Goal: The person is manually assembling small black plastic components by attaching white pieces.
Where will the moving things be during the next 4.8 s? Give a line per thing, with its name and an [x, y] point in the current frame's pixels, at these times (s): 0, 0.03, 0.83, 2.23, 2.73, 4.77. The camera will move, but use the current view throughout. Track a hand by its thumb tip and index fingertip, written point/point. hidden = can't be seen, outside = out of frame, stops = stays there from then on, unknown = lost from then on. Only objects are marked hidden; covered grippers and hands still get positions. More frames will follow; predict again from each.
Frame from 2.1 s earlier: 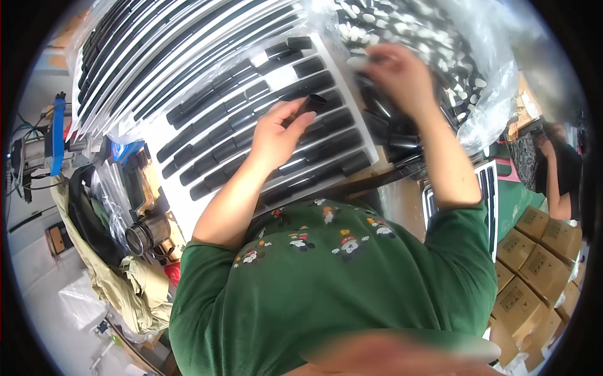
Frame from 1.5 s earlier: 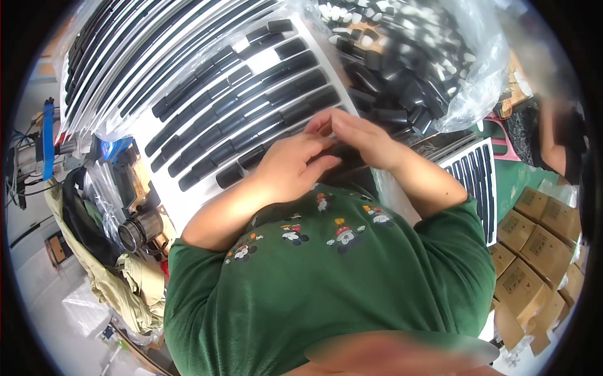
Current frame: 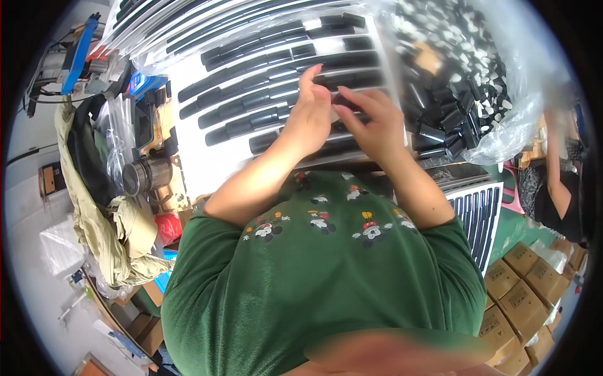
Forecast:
black plastic shell: [334, 99] [336, 99] [318, 119] [207, 148] hidden hidden
black plastic shell: hidden hidden hidden hidden [220, 55] [290, 107]
left hand: [319, 84]/[315, 72] [322, 86]/[314, 70] [315, 127]/[318, 120] [218, 141]/[209, 137] [227, 61]/[222, 51] [286, 87]/[299, 85]
right hand: [339, 110]/[344, 90] [341, 108]/[346, 89] [320, 144]/[312, 101] [262, 156]/[253, 141] [386, 116]/[385, 99] [408, 70]/[408, 56]

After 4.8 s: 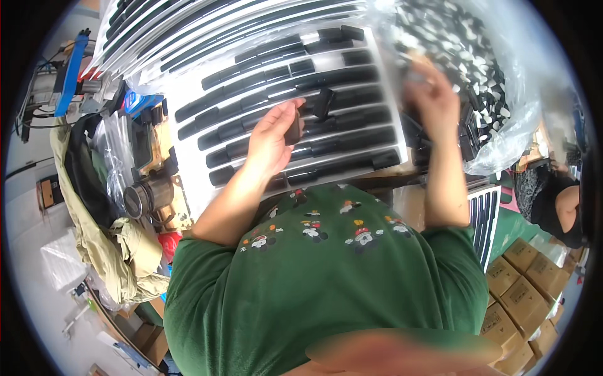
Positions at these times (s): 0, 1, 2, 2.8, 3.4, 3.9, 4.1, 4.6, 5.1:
black plastic shell: [293, 127] [323, 123] [231, 169] [205, 197] [207, 182] [224, 197] [225, 195] hidden hidden
black plastic shell: hidden hidden hidden hidden hidden hidden hidden [293, 44] [309, 53]
left hand: [288, 107]/[301, 104] [316, 123]/[310, 106] [225, 156]/[233, 144] [177, 197]/[213, 169] [218, 181]/[210, 167] [233, 202]/[220, 190] [215, 181]/[207, 175] [297, 52]/[291, 39] [316, 59]/[312, 40]
right hand: [410, 87]/[411, 72] [324, 156]/[321, 109] [329, 118]/[314, 98] [226, 224]/[197, 174] [253, 172]/[230, 143] [339, 116]/[336, 97] [371, 108]/[368, 91] [425, 123]/[427, 109] [403, 61]/[412, 63]

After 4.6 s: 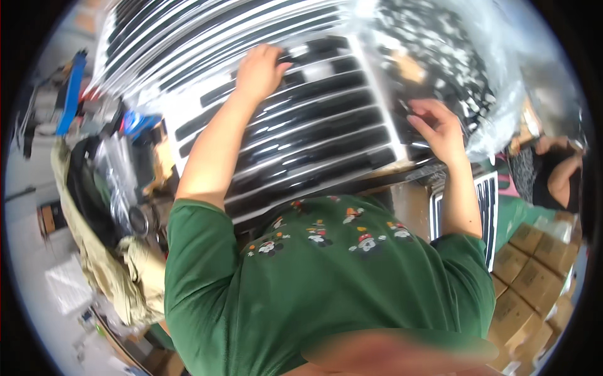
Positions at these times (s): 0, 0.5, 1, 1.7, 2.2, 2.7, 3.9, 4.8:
black plastic shell: [282, 58] [301, 63] [342, 125] [312, 157] [212, 214] [214, 216] hidden [212, 213]
black and white plastic insert: hidden [394, 62] [357, 119] hidden hidden hidden hidden hidden
black plastic shell: hidden hidden hidden hidden hidden [267, 65] [239, 67] [307, 151]
black and white plastic insert: hidden hidden hidden hidden hidden [414, 55] [368, 101] [305, 134]
left hand: [285, 66]/[279, 53] [304, 71]/[300, 53] [350, 134]/[344, 111] [308, 148]/[304, 138] [205, 217]/[198, 212] [209, 219]/[197, 218] [243, 67]/[232, 75] [296, 160]/[277, 139]
right hand: [414, 118]/[414, 104] [386, 63]/[395, 64] [364, 110]/[373, 96] [312, 170]/[302, 132] [425, 70]/[428, 58] [418, 54]/[420, 53] [372, 107]/[376, 87] [319, 135]/[306, 121]

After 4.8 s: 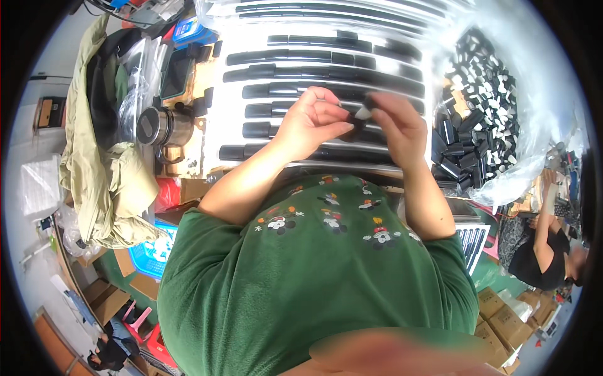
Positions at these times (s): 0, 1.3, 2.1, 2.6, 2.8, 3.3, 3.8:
black plastic shell: [351, 128] [225, 117] [229, 125] [231, 130] stops
black plastic shell: hidden hidden [372, 72] [364, 121] [363, 120] [347, 129] [233, 112]
left hand: [344, 129]/[336, 102] [240, 100]/[231, 94] [354, 86]/[354, 71] [351, 131]/[357, 114] [354, 129]/[355, 115] [343, 132]/[347, 126] [225, 110]/[222, 103]
right hand: [376, 115]/[372, 98] [432, 130]/[439, 116] [460, 84]/[460, 84] [365, 138]/[372, 109] [352, 145]/[376, 99] [338, 142]/[349, 106] [420, 122]/[434, 95]

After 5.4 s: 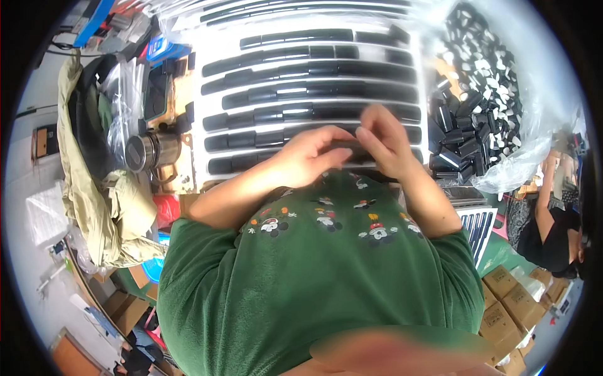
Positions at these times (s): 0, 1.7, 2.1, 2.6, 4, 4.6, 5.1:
black plastic shell: hidden hidden [386, 37] [386, 27] [412, 79] [417, 90] [389, 40]
left hand: [346, 155]/[354, 141] [383, 42]/[390, 39] [360, 42]/[370, 36] [379, 38]/[390, 27] [401, 89]/[399, 84] [404, 94]/[405, 91] [361, 45]/[368, 36]
right hand: [355, 136]/[356, 125] [462, 72]/[465, 68] [459, 78]/[457, 72] [461, 80]/[462, 73] [399, 95]/[423, 62] [402, 100]/[426, 70] [386, 46]/[391, 38]

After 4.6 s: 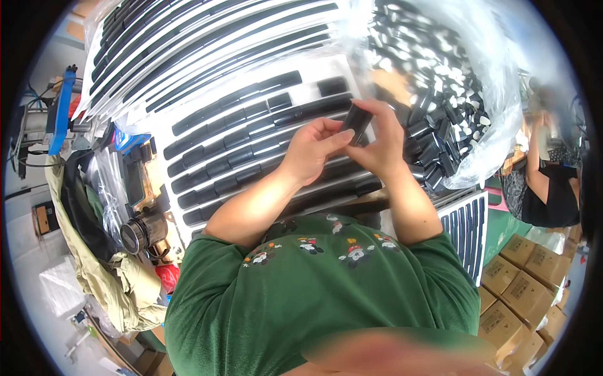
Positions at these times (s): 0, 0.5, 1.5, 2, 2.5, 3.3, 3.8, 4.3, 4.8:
black plastic shell: [356, 122] [327, 71] [329, 71] [329, 71] hidden hidden hidden hidden hidden
black plastic shell: hidden [296, 73] [339, 111] [344, 117] [292, 78] hidden hidden hidden hidden
black plastic shell: hidden hidden hidden hidden hidden [286, 95] [294, 94] [325, 116] [313, 98]
left hand: [344, 131]/[347, 126] [300, 87]/[304, 74] [332, 126]/[329, 114] [330, 123]/[330, 116] [290, 74]/[286, 68] [278, 105]/[293, 90] [302, 106]/[291, 75] [324, 131]/[301, 97] [321, 110]/[316, 93]
right hand: [346, 136]/[359, 99] [325, 78]/[327, 68] [354, 105]/[357, 92] [337, 131]/[348, 93] [406, 71]/[412, 60] [398, 55]/[403, 54] [375, 71]/[384, 59] [319, 159]/[321, 107] [342, 130]/[349, 87]

